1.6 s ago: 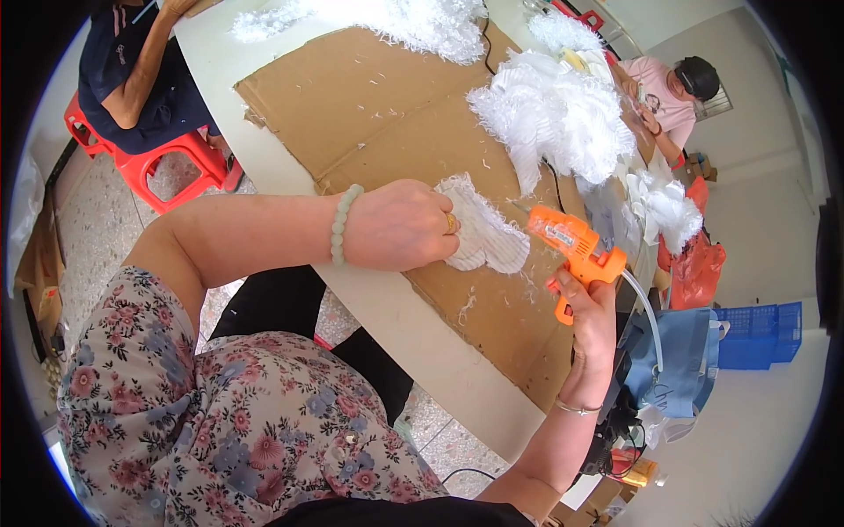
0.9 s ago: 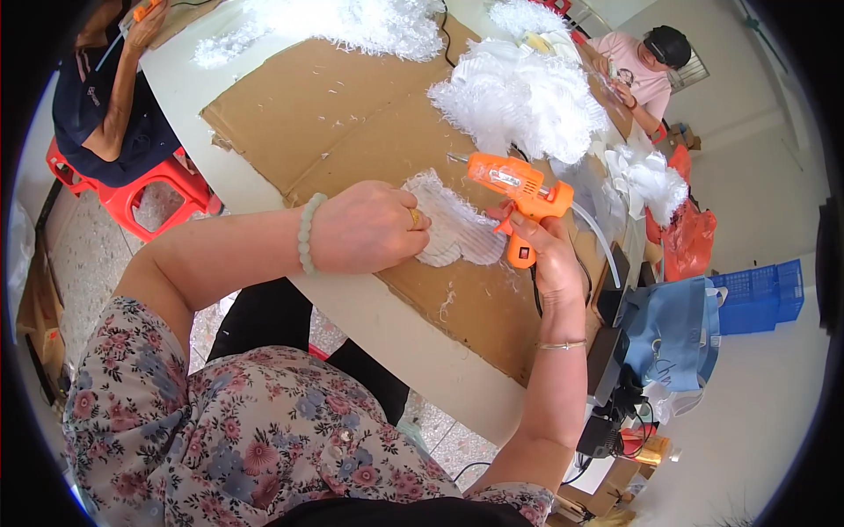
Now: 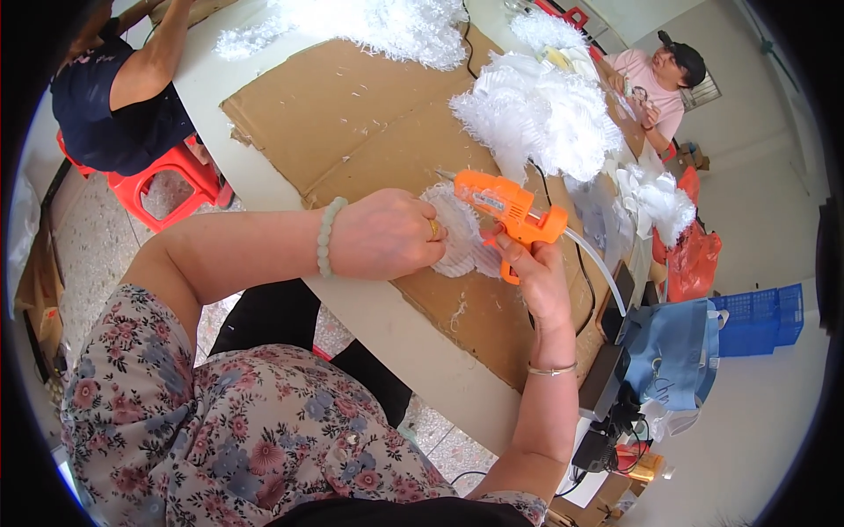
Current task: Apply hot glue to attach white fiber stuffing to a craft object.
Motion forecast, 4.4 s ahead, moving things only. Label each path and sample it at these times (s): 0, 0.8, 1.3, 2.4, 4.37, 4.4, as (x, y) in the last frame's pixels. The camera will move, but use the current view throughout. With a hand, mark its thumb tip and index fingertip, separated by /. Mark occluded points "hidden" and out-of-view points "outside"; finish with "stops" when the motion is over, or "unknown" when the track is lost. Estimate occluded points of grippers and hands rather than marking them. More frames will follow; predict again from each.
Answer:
orange hot glue gun: (514, 212) (498, 187) (482, 173) (521, 245) (557, 229) (557, 229)
left hand: (412, 254)/(429, 243) (417, 255)/(429, 245) (415, 254)/(425, 244) (409, 253)/(411, 236) (396, 245)/(394, 236) (397, 245)/(396, 236)
right hand: (499, 236)/(497, 222) (483, 210)/(481, 199) (470, 198)/(470, 184) (509, 274)/(513, 252) (539, 236)/(535, 226) (539, 238)/(535, 228)

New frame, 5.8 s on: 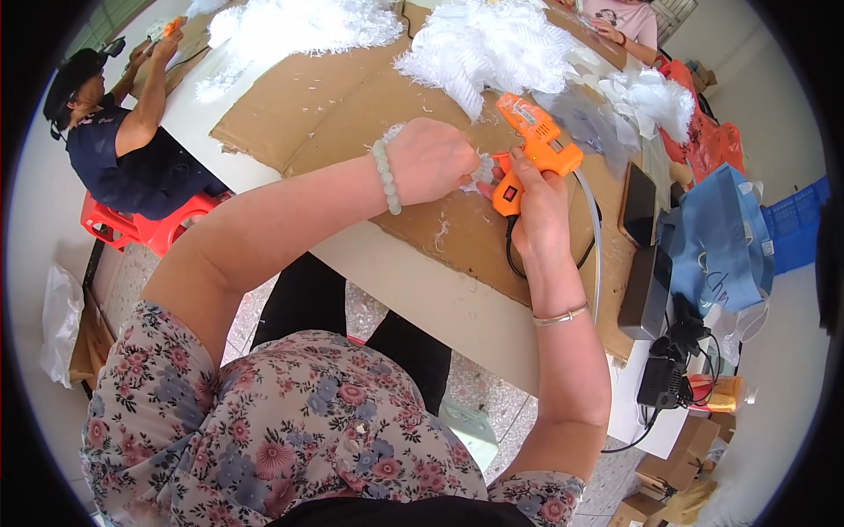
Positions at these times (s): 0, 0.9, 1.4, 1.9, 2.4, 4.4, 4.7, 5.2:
white fringed craft wing: (475, 175) (470, 176) (467, 175) (467, 177) (459, 182) (450, 177) stops

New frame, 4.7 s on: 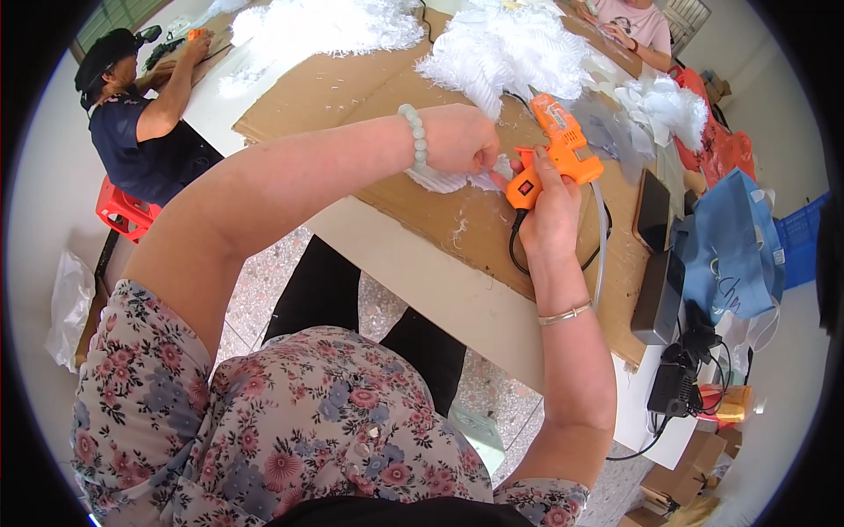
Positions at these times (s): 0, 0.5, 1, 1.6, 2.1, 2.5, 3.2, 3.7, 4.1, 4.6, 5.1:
orange hot glue gun: (562, 145) (562, 145) (561, 145) (564, 144) (565, 135) (553, 138) (556, 149) (556, 147) (555, 147) (582, 143) (574, 158)
left hand: (471, 164)/(482, 165) (471, 165)/(481, 165) (475, 165)/(481, 164) (479, 154)/(482, 157) (471, 157)/(479, 160) (467, 148)/(488, 148) (431, 159)/(429, 149) (425, 184)/(425, 174) (427, 165)/(430, 165) (436, 150)/(442, 152) (443, 136)/(449, 139)

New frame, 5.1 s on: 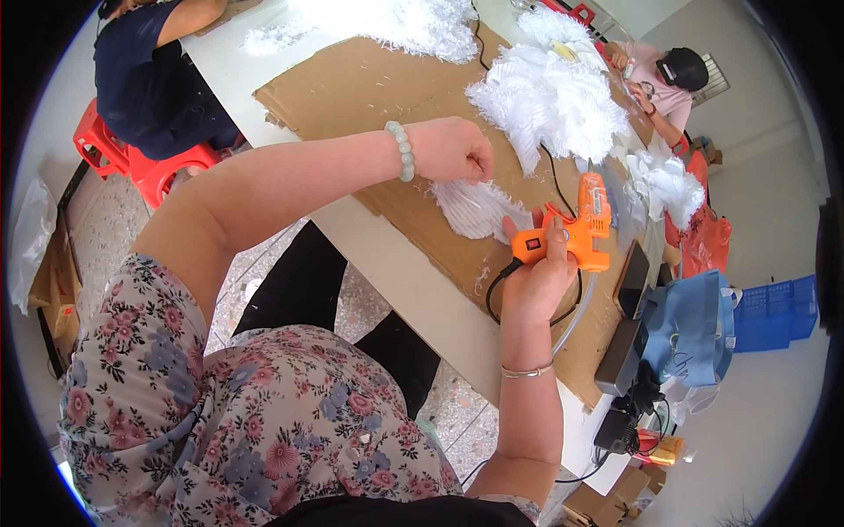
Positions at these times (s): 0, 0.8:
left hand: (476, 174)/(480, 177) (480, 153)/(485, 150)

